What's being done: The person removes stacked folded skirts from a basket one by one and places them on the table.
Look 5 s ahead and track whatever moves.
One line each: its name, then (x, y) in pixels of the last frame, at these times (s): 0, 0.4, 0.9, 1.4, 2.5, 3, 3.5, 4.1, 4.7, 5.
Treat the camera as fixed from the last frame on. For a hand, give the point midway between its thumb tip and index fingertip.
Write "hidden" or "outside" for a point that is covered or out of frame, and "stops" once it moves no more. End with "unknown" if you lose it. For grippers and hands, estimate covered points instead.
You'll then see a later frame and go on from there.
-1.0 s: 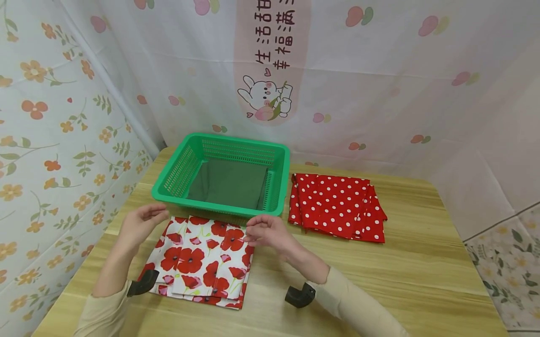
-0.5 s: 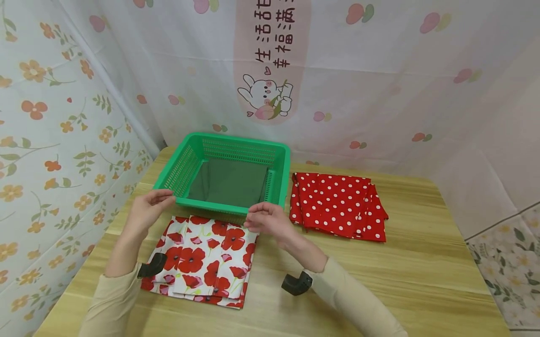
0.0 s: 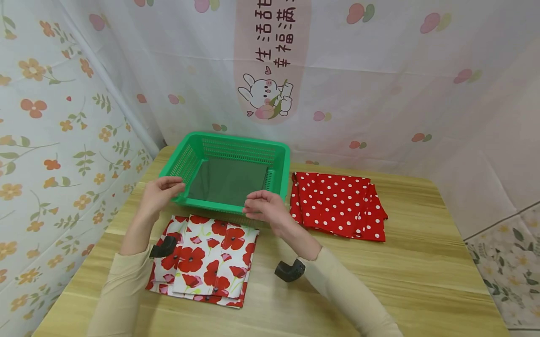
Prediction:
left hand: (184, 182) (187, 174) (193, 165) (198, 160) (199, 165) (199, 171) (201, 176) (204, 178) (202, 175) (205, 173)
right hand: (249, 200) (249, 189) (249, 176) (252, 171) (264, 170) (262, 175) (264, 177) (259, 179) (256, 180) (255, 181)

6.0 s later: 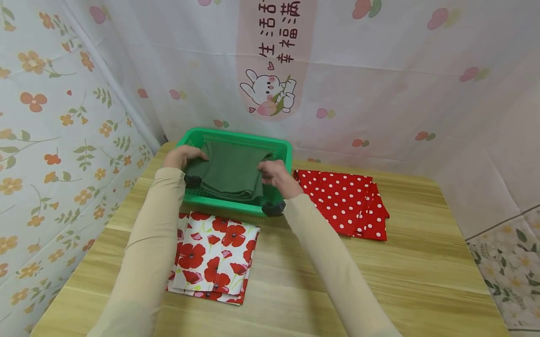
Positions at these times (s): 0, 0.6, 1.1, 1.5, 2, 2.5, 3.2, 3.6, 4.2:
folded dark green skirt: (230, 168) (231, 165) (233, 165) (236, 167) (242, 170) (249, 175) (263, 195) (274, 209) (296, 236)
left hand: (202, 156) (200, 150) (203, 151) (207, 156) (212, 160) (218, 169) (230, 189) (239, 203) (261, 231)
right hand: (263, 167) (265, 160) (270, 161) (274, 163) (282, 166) (291, 171) (308, 192) (319, 207) (343, 237)

